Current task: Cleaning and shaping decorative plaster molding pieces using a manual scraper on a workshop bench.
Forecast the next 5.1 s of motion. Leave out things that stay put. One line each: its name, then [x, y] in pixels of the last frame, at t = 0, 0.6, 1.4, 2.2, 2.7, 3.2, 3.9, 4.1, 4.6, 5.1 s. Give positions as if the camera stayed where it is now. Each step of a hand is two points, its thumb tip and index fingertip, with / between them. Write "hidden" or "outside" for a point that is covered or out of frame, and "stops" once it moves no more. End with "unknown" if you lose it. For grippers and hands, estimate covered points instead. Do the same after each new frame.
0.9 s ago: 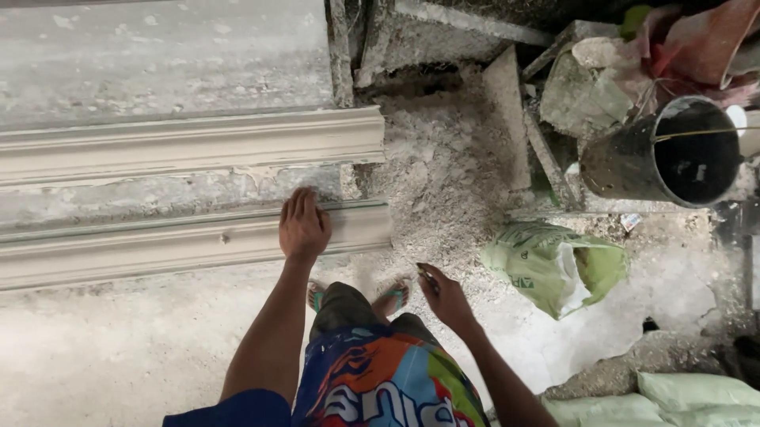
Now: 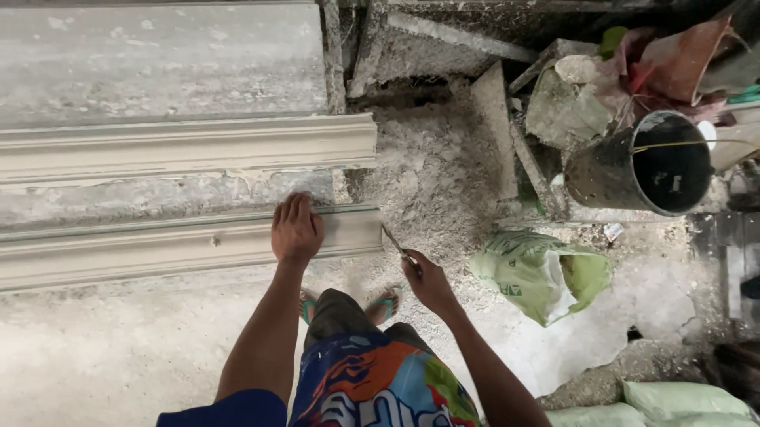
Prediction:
metal hand scraper: [398, 247] [398, 233] [404, 220] [400, 174] [412, 171] [404, 170] [401, 161] [413, 160] [401, 157] [408, 158]
left hand: [312, 212]/[309, 197] [315, 213]/[313, 198] [313, 213]/[309, 197] [319, 204]/[312, 180] [321, 149]/[313, 127] [324, 150]/[316, 130] [326, 148]/[317, 130] stops
right hand: [402, 264]/[401, 253] [401, 251]/[401, 241] [406, 236]/[406, 228] [399, 184]/[400, 175] [413, 184]/[414, 176] [405, 182]/[406, 175] [402, 170]/[402, 167] [415, 171]/[416, 168] [400, 168]/[402, 164] [410, 168]/[410, 166]

